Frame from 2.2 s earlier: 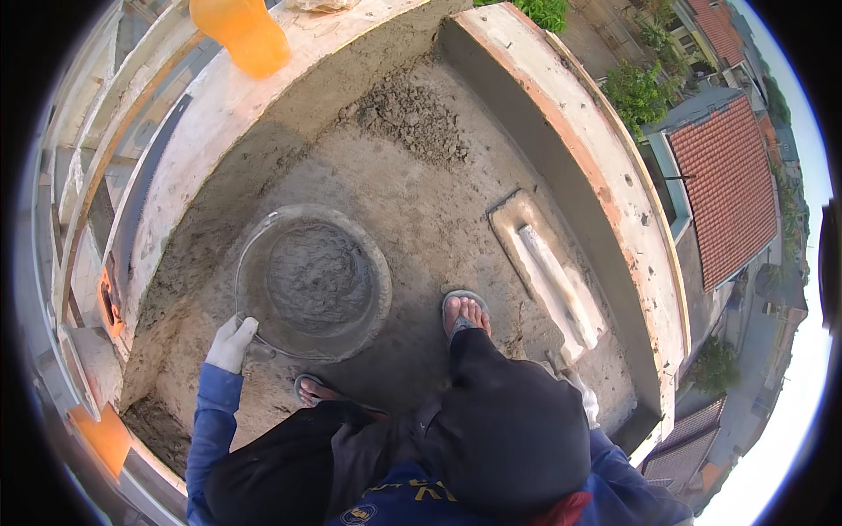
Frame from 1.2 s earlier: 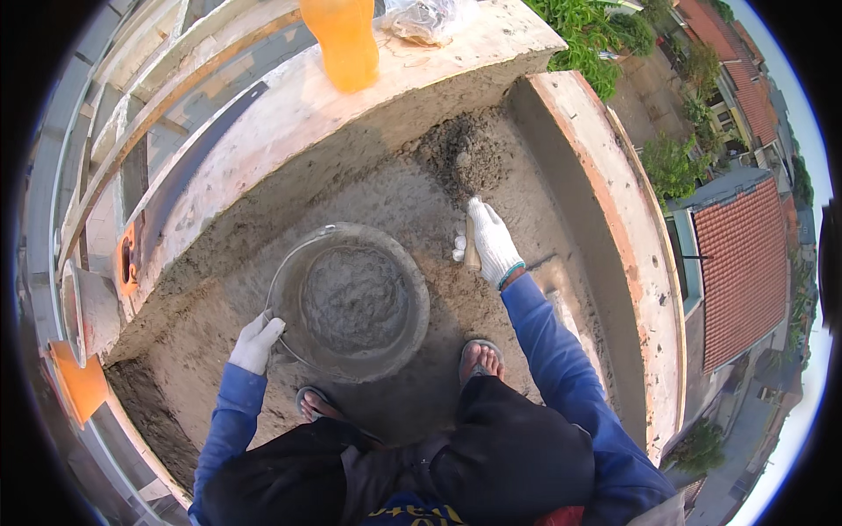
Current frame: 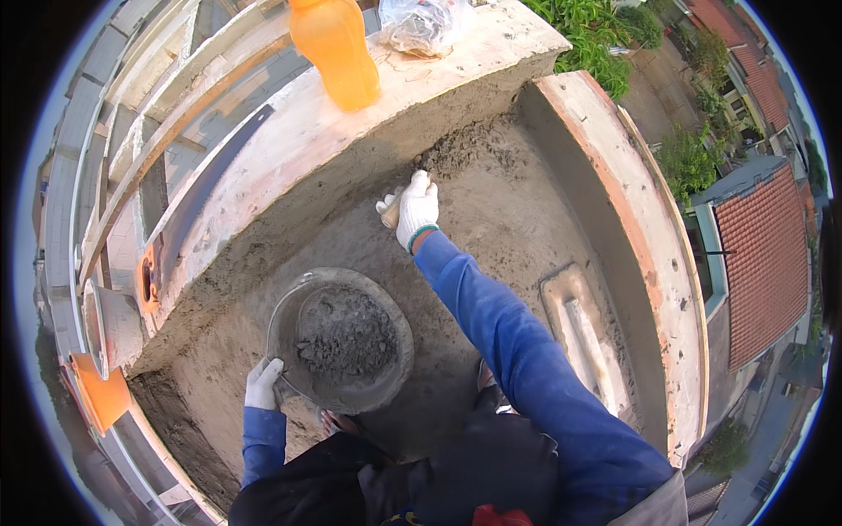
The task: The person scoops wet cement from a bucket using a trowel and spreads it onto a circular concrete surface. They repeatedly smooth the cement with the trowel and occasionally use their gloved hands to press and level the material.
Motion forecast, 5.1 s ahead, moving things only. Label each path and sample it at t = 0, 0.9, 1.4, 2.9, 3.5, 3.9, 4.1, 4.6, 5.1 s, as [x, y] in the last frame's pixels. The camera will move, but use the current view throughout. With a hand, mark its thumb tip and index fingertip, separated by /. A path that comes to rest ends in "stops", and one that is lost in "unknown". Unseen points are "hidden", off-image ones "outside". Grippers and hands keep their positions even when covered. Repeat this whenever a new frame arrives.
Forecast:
steel trowel with wooden handle: [410, 181] [521, 239] [437, 156] [574, 85] [452, 242] [404, 195] [436, 204] [365, 288] [375, 322]
left hand: [275, 361]/[283, 350] [280, 356]/[286, 345] [277, 357]/[283, 343] [280, 358]/[288, 340] [282, 361]/[288, 347] [285, 369]/[292, 357] [290, 362]/[298, 350] [289, 377]/[294, 361] [267, 421]/[280, 422]
right hand: [422, 170]/[415, 177] [515, 257]/[507, 264] [451, 147]/[439, 153] [544, 119]/[559, 119] [435, 259]/[445, 261] [408, 197]/[401, 207] [448, 226]/[434, 233] [446, 335]/[438, 308] [404, 335]/[402, 310]

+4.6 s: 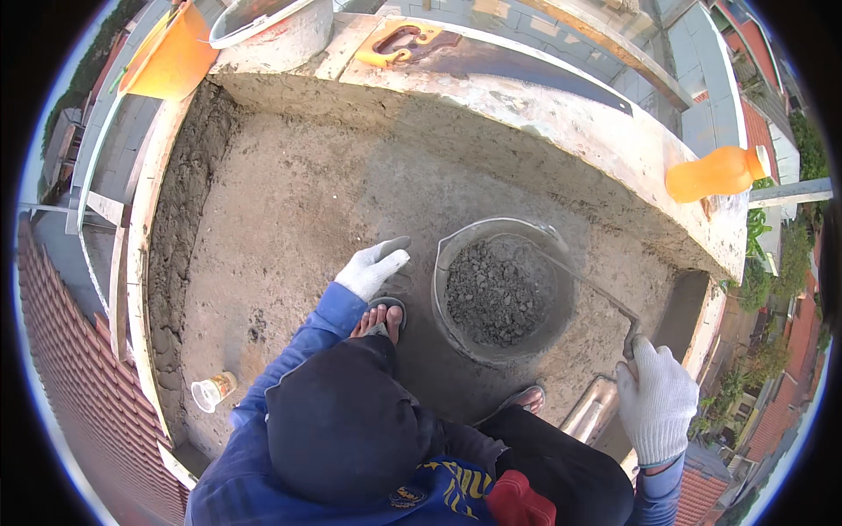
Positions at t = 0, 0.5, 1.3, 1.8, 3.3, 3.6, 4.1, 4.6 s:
steel trowel with wooden handle: [603, 296] [543, 305] [583, 305] [551, 301] [586, 327] [577, 371] [540, 305] [542, 288]
printed plastic cup: [213, 391] [213, 391] [207, 385] [214, 357] [519, 347] [522, 346] [499, 327] [502, 317]
left hand: [403, 255]/[406, 245] [316, 259]/[323, 270] [220, 398]/[203, 396] [213, 371]/[210, 372] [477, 386]/[463, 335] [487, 382]/[463, 330] [469, 361]/[444, 316] [488, 335]/[461, 287]
right hand: [623, 372]/[638, 355] [555, 335]/[575, 321] [629, 309]/[614, 304] [590, 350]/[603, 336] [599, 398]/[610, 373] [607, 426]/[616, 409] [579, 337]/[586, 329] [580, 321]/[584, 310]

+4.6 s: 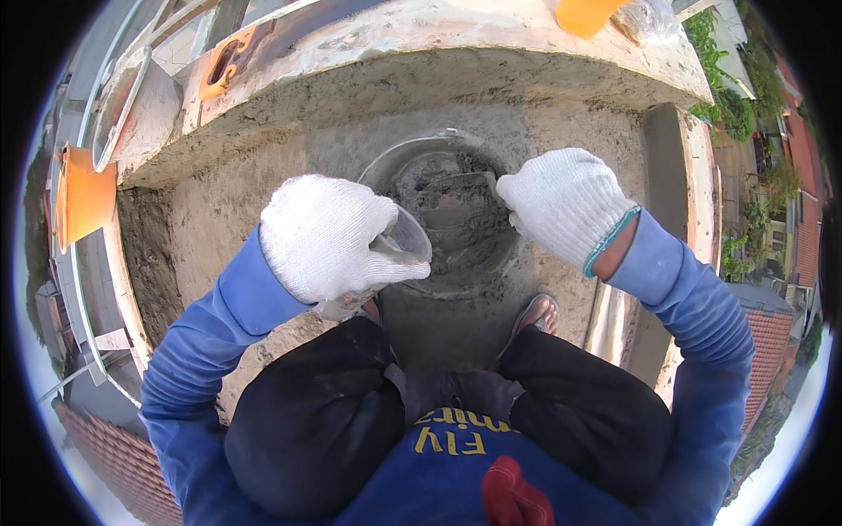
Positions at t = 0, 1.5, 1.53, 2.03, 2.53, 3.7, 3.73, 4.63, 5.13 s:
steel trowel with wooden handle: [468, 195] [439, 169] [430, 165] [464, 205] [472, 210] [496, 234] stops
printed plastic cup: [392, 252] [219, 390] [221, 392] [232, 396] [222, 393] stops
left hand: [413, 273]/[367, 239] [225, 384]/[234, 394] [224, 387]/[235, 396] [240, 401]/[244, 402] [236, 410]/[233, 418] [89, 222]/[63, 238] [83, 225]/[57, 238] [85, 163]/[78, 168] [74, 168]/[58, 153]
right hand: [525, 209]/[525, 195] [508, 175]/[512, 156] [501, 177]/[504, 160] [550, 231]/[546, 216] [521, 238]/[528, 225] [664, 273]/[668, 259] [669, 273]/[674, 259] [706, 285]/[700, 281] [659, 228]/[677, 224]

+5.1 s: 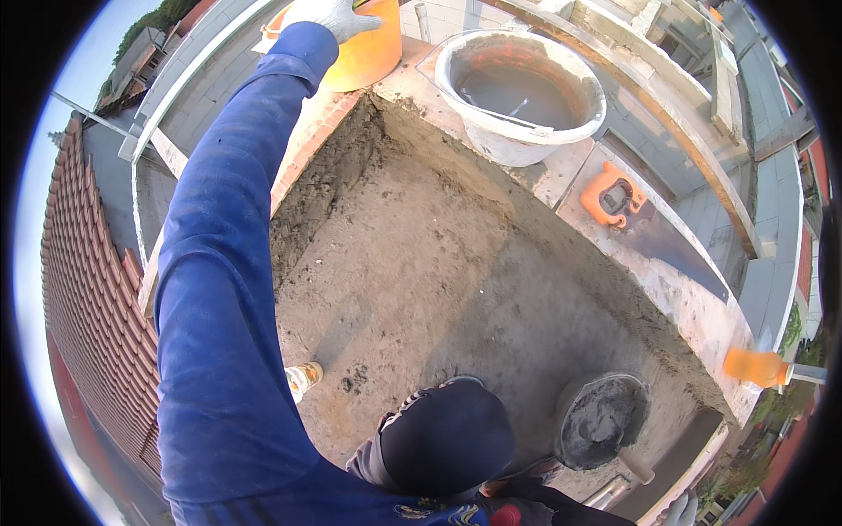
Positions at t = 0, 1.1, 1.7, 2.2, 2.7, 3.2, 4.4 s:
steel trowel with wooden handle: [622, 451] [622, 451] [622, 451] [622, 451] [616, 438] [635, 430] [620, 439]
hand saw with orange handle: [654, 234] [682, 216] outside [315, 16] [302, 43] [302, 43] hidden
left hand: [368, 19]/outside [604, 244]/[588, 206] outside [333, 27]/[298, 14] [579, 399]/[559, 377] [585, 375]/[585, 370] [590, 377]/[585, 369]
right hand: [684, 493]/[686, 492] [684, 474]/[700, 458] [688, 459]/[722, 439] [680, 465]/[684, 451] [613, 462]/[625, 456] [634, 473]/[645, 470] [644, 462]/[628, 476]

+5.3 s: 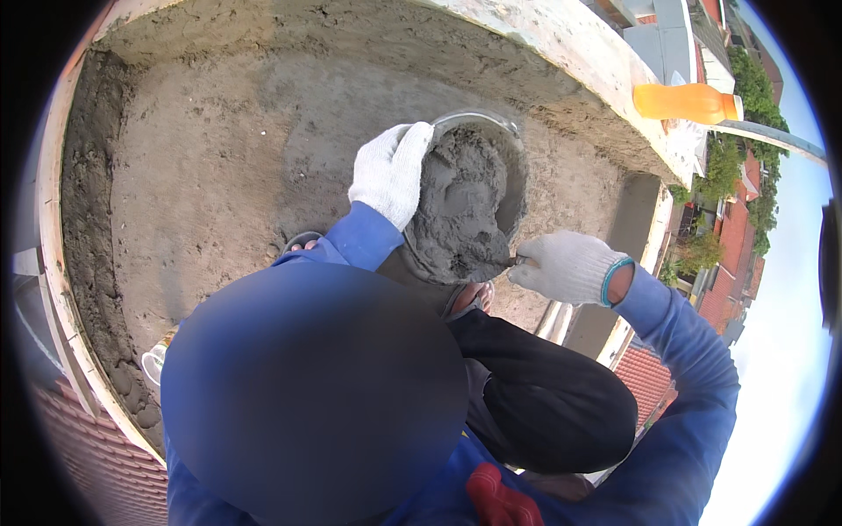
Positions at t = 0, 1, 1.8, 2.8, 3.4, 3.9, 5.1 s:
dark grey cement bucket: [463, 199] [451, 191] [417, 190] [397, 199] stops
steel trowel with wooden handle: [484, 256] [504, 220] [454, 221] [184, 185] [238, 79] [252, 25] outside
left hand: [426, 132]/[428, 136] [403, 130]/[414, 133] [344, 143]/[357, 142] [165, 233]/[149, 256] stops
right hand: [519, 271]/[534, 265] [550, 263]/[566, 257] [490, 262]/[506, 257] [231, 141]/[272, 147] [270, 104]/[301, 100] [285, 47]/[310, 47] [429, 36]/[454, 46]

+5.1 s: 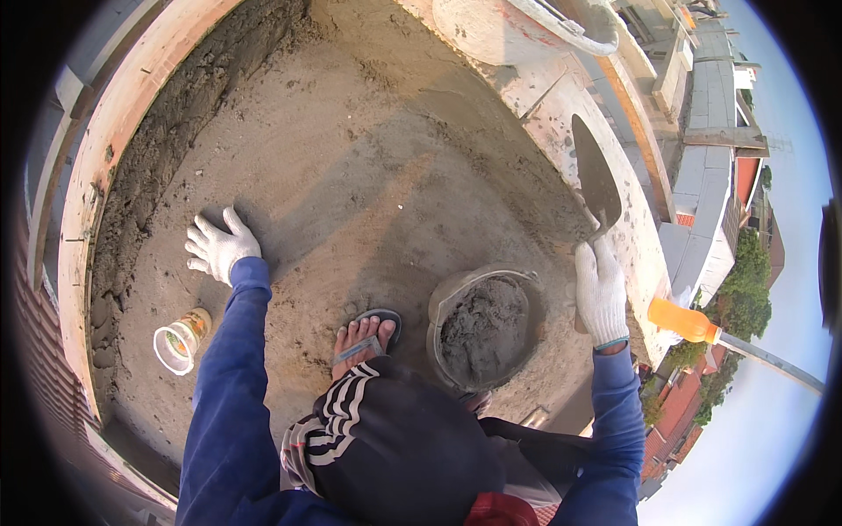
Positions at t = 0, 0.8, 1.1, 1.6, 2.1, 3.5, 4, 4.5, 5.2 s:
steel trowel with wooden handle: [596, 184] [480, 341] [486, 364] [487, 340] [501, 327] [397, 92] [442, 85] [465, 152] [618, 198]
white cement-stained water bucket: [526, 24] [526, 24] [526, 24] outside [518, 2] [529, 7] stops
left hand: [227, 210]/[194, 218] [225, 205]/[193, 213] [222, 210]/[190, 220] outside outside [255, 207]/[218, 202] [253, 208]/[216, 202] [251, 206]/[214, 201] [244, 204]/[208, 198]
right hand: [582, 250]/[586, 260] [491, 373]/[504, 376] [490, 398]/[496, 403] [498, 387]/[506, 389] [517, 372]/[530, 372] [395, 143]/[413, 141] [443, 131]/[459, 132] [459, 191]/[475, 184] [592, 279]/[600, 273]

